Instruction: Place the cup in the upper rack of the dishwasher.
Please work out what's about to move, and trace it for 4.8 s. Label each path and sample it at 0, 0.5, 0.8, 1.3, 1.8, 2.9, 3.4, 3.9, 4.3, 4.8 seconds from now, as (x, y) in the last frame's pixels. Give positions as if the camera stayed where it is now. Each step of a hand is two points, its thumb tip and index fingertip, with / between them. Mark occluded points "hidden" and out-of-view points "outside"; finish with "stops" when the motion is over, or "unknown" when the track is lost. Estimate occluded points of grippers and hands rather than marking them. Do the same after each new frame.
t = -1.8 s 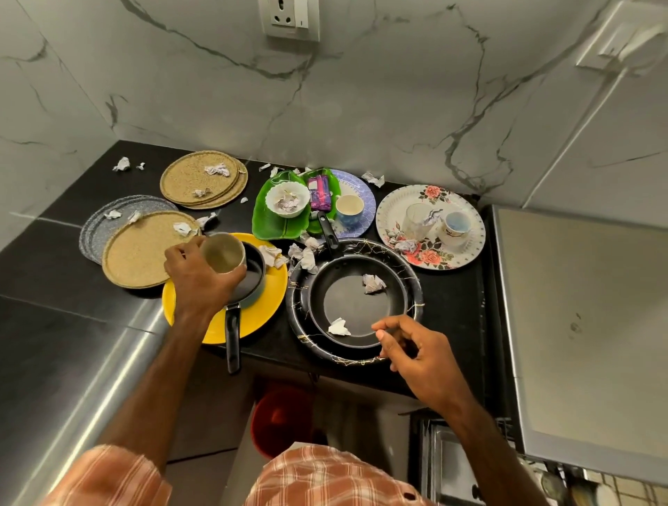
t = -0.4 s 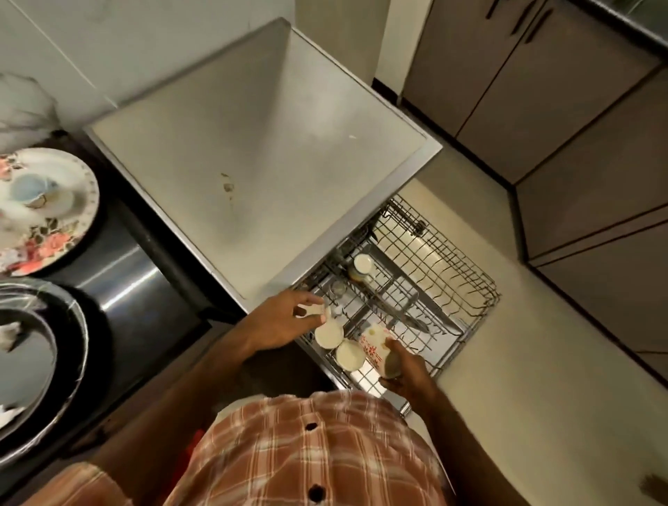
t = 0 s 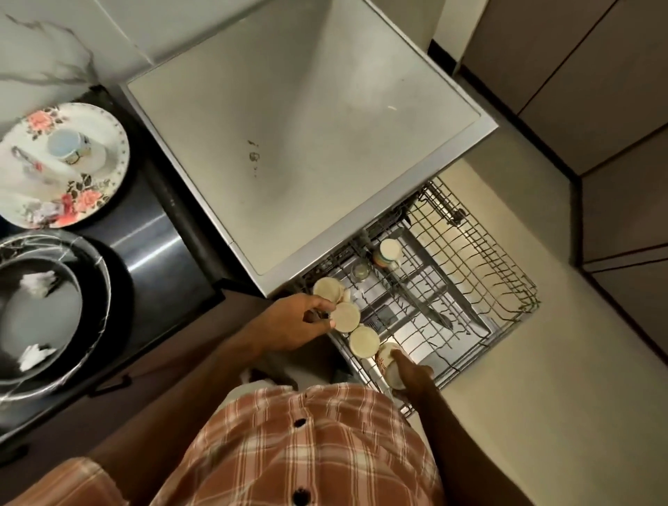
small white bowl: outside outside outside outside outside outside outside outside (2, 258) (11, 242)
left hand: (334, 324)/(335, 305) (321, 335)/(323, 319) (325, 335)/(327, 319) (289, 319)/(294, 302) (78, 364)/(80, 341) outside outside outside outside outside

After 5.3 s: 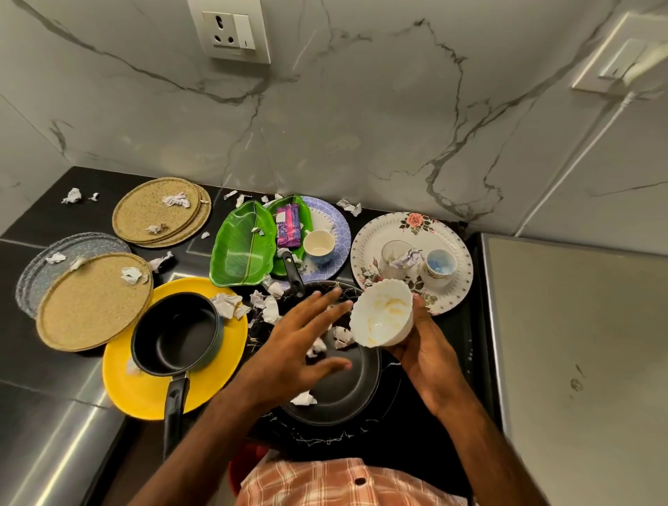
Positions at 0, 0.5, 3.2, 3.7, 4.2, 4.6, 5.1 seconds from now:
small white bowl: (382, 314) (376, 372) outside outside stops
left hand: (350, 364)/(351, 300) (352, 420)/(365, 397) outside outside (428, 476)/(444, 428) (338, 425)/(351, 384) (358, 363)/(361, 330)
right hand: (416, 299)/(394, 293) (400, 392)/(386, 364) outside outside outside/(520, 493) (428, 447)/(432, 422) (413, 318)/(416, 300)

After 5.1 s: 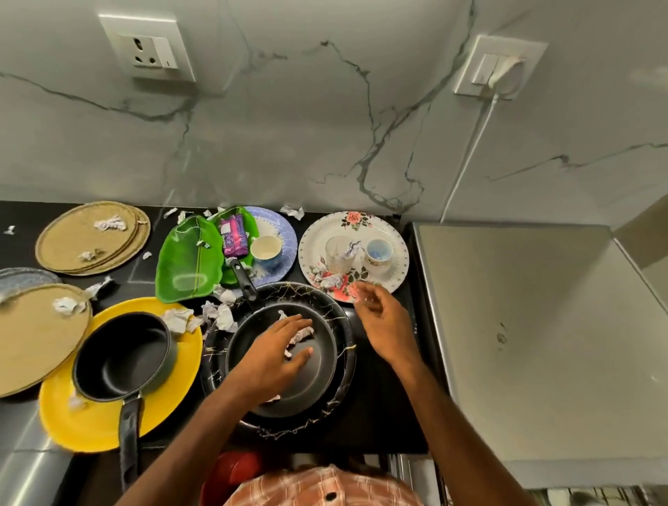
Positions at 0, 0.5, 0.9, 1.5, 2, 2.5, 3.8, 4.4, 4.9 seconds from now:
clear glass tumbler: (340, 254) (340, 254) (340, 254) (338, 253) (305, 302) (285, 310) (358, 370) outside outside
crumpled white paper wad: (352, 248) (357, 254) (304, 291) (310, 371) stops
left hand: (311, 348)/(312, 318) (319, 334)/(317, 312) (316, 301)/(289, 257) (308, 312)/(297, 287) (283, 264)/(302, 276) (266, 270)/(277, 283) (336, 364)/(344, 335) outside outside
right hand: (356, 299)/(358, 283) (353, 261)/(354, 243) (340, 280)/(327, 267) (345, 264)/(339, 259) (313, 317)/(301, 276) (305, 342)/(291, 314) (371, 373)/(371, 353) outside outside

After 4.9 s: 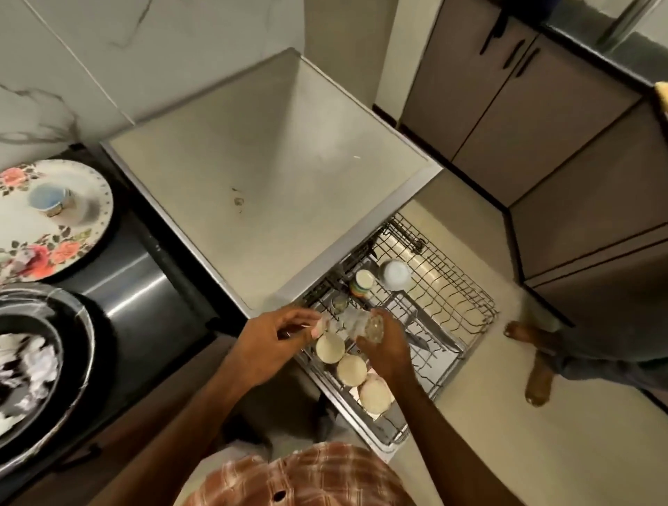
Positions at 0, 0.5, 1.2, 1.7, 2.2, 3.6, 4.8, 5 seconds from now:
clear glass tumbler: (364, 326) (357, 320) (353, 320) (351, 318) (350, 316) (354, 315) hidden hidden
left hand: (318, 333)/(322, 317) (307, 320)/(305, 302) (307, 327)/(303, 308) (300, 339)/(300, 321) (302, 334)/(299, 317) (294, 337)/(291, 320) (69, 226)/(16, 192) (68, 212)/(17, 173)
right hand: (354, 337)/(368, 318) (362, 330)/(358, 309) (369, 329)/(361, 299) unknown

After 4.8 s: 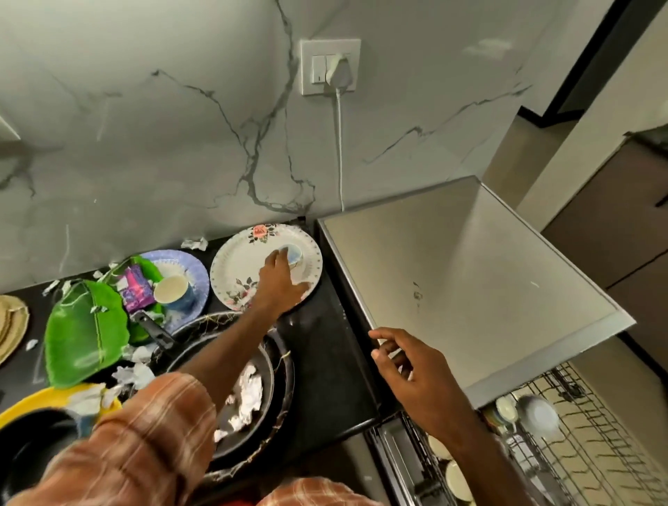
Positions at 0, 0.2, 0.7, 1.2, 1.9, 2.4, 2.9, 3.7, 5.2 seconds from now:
white patterned cup with blue interior: (293, 257) (291, 255) (336, 274) (480, 380) (582, 485) (542, 454) (520, 446) hidden hidden
left hand: (308, 285)/(284, 251) (300, 272)/(279, 235) (339, 292)/(342, 253) (480, 406)/(483, 353) (555, 457)/(534, 403) (543, 450)/(516, 399) (519, 447)/(502, 398) (486, 416)/(470, 373) (187, 306)/(183, 312)
right hand: (377, 354)/(371, 335) (387, 360)/(382, 339) (391, 375)/(388, 354) (517, 402)/(490, 384) (584, 488)/(601, 489) (533, 463)/(549, 450) (524, 467)/(527, 438) (530, 403)/(523, 393) (290, 358)/(295, 319)

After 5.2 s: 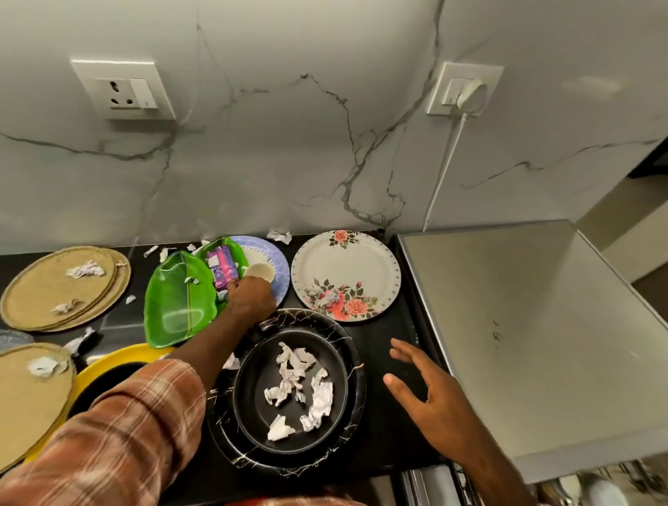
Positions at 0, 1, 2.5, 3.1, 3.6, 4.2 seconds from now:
blue cup with cream interior: (259, 275) (616, 489) hidden hidden outside outside
left hand: (272, 296)/(265, 300) (601, 460)/(610, 444) outside outside outside (594, 501)/(584, 478)
right hand: (389, 378)/(395, 338) outside/(631, 477) unknown

